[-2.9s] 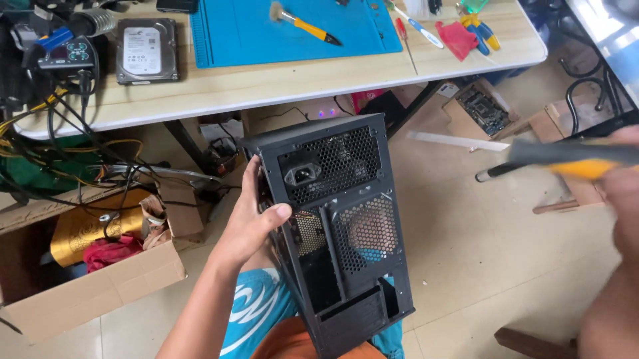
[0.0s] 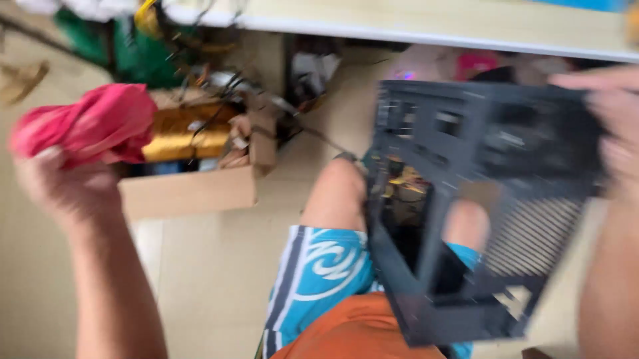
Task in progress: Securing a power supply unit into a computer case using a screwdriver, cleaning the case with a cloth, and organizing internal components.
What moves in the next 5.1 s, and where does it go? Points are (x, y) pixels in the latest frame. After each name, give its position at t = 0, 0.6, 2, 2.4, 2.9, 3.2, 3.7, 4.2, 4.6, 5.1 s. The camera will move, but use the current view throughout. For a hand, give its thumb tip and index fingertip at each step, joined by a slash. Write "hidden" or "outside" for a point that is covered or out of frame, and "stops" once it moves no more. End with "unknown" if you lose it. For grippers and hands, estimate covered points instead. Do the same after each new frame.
black computer case: hidden (472, 233) (468, 235) (480, 249) (472, 251) (463, 225) (465, 232) (462, 236) (454, 211) (483, 201)
red cleaning cloth: (90, 125) outside outside outside (563, 155) outside (585, 333) (567, 306) (545, 289) outside
bundle of yellow, red and black power cables: hidden hidden (436, 199) (454, 207) (433, 205) (432, 200) (447, 209) (429, 210) (430, 198) (451, 194)
left hand: (64, 151)/(61, 120) (613, 261)/outside (408, 187)/(427, 197) (423, 203)/(439, 218) (401, 202)/(417, 212) (398, 198)/(413, 209) (418, 215)/(429, 229) (401, 219)/(414, 228) (394, 204)/(407, 214) (413, 184)/(427, 201)

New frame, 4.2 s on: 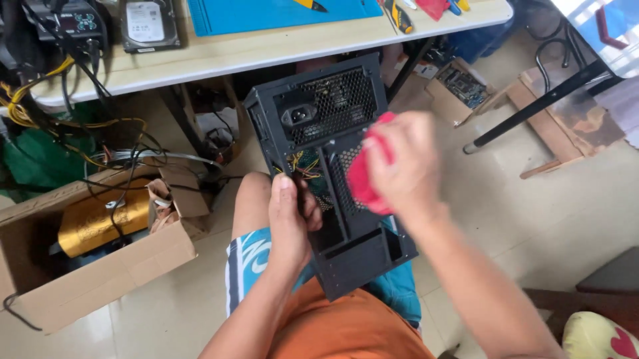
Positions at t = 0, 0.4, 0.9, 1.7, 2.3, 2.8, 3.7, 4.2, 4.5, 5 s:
black computer case: (332, 175) (321, 160) (329, 142) (323, 145) (329, 151) (339, 144) (334, 162) (340, 160) (335, 155) (333, 154)
red cleaning cloth: (371, 168) (370, 175) (394, 254) (393, 254) (377, 241) (340, 212) (443, 272) (444, 248) (321, 238) (84, 221)
bundle of yellow, red and black power cables: (302, 166) (299, 157) (306, 145) (305, 149) (307, 142) (315, 144) (308, 145) (290, 159) (279, 168) hidden
left hand: (283, 180)/(300, 185) (274, 171)/(290, 177) (274, 147)/(292, 157) (271, 144)/(289, 153) (279, 146)/(300, 150) (288, 148)/(307, 152) (285, 154)/(303, 158) (316, 162)/(324, 167) (309, 153)/(325, 159) (310, 166)/(329, 167)
right hand: (372, 138)/(376, 130) (346, 186)/(343, 172) (374, 244)/(373, 241) (425, 280)/(423, 265) (381, 292)/(371, 271) (349, 214)/(355, 184) (448, 263)/(442, 247) (437, 247)/(430, 225) unknown

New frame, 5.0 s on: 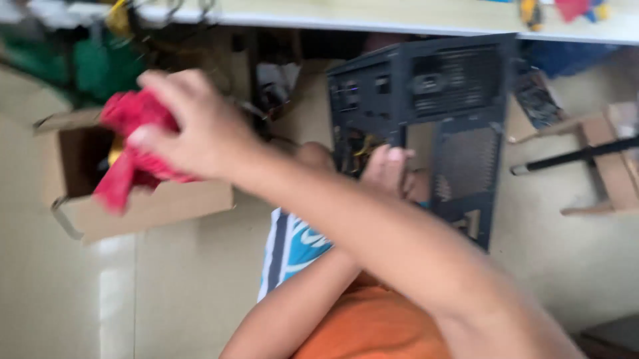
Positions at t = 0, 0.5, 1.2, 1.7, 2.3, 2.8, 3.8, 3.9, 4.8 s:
black computer case: (424, 145) (416, 175) (502, 170) (552, 177) (484, 169) (452, 155) (459, 36) (453, 29) outside
red cleaning cloth: (138, 145) (186, 161) stops
bundle of yellow, red and black power cables: hidden hidden hidden hidden (515, 138) (501, 137) (504, 19) (496, 4) outside
left hand: (396, 150)/(413, 157) (367, 184)/(386, 187) (444, 185)/(438, 185) (502, 220)/(480, 176) (427, 157)/(401, 160) (396, 148)/(400, 141) outside outside outside
right hand: (135, 135)/(140, 79) (504, 86)/(532, 39) (556, 227)/(557, 186) (482, 197)/(493, 164) (407, 199)/(404, 182) (493, 212)/(555, 179) (526, 121)/(542, 89) (527, 98)/(543, 71) (526, 32)/(541, 8)

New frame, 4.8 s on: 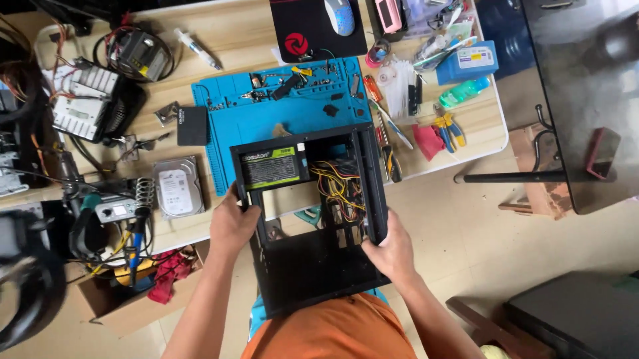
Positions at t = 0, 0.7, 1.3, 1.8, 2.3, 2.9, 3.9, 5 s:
black computer case: (312, 217) (317, 207) (321, 199) (320, 195) (322, 188) (320, 189) (313, 195) (320, 198)
bundle of yellow, red and black power cables: (339, 189) (341, 175) (337, 170) (336, 175) (339, 175) (337, 178) (330, 186) (338, 184)
left hand: (256, 209)/(240, 182) (253, 199)/(252, 214) (245, 194)/(247, 195) (250, 197)/(244, 196) (283, 270)/(262, 248) (282, 269)/(263, 248) (274, 266)/(261, 252) (281, 273)/(264, 256)
right hand: (365, 238)/(381, 207) (367, 224)/(384, 198) (365, 217)/(383, 189) (365, 212)/(382, 188) (368, 212)/(385, 184) (370, 216)/(388, 189) (370, 218)/(386, 185) (331, 222)/(333, 225)

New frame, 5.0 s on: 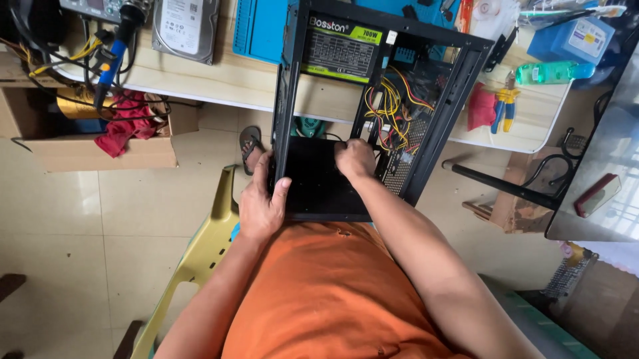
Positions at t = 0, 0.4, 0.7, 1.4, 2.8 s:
black computer case: (364, 115) (364, 113) (364, 116) (353, 117) (316, 105)
bundle of yellow, red and black power cables: (394, 108) (394, 91) (399, 65) (387, 90) (356, 92)
left hand: (286, 177)/(270, 151) (290, 165)/(275, 146) (287, 163)/(271, 148) (279, 153)/(261, 138) (256, 173)/(215, 187)
right hand: (345, 149)/(344, 154) (352, 123)/(363, 121) (376, 96)/(379, 76) (376, 157)/(387, 123) (427, 120)/(431, 97)

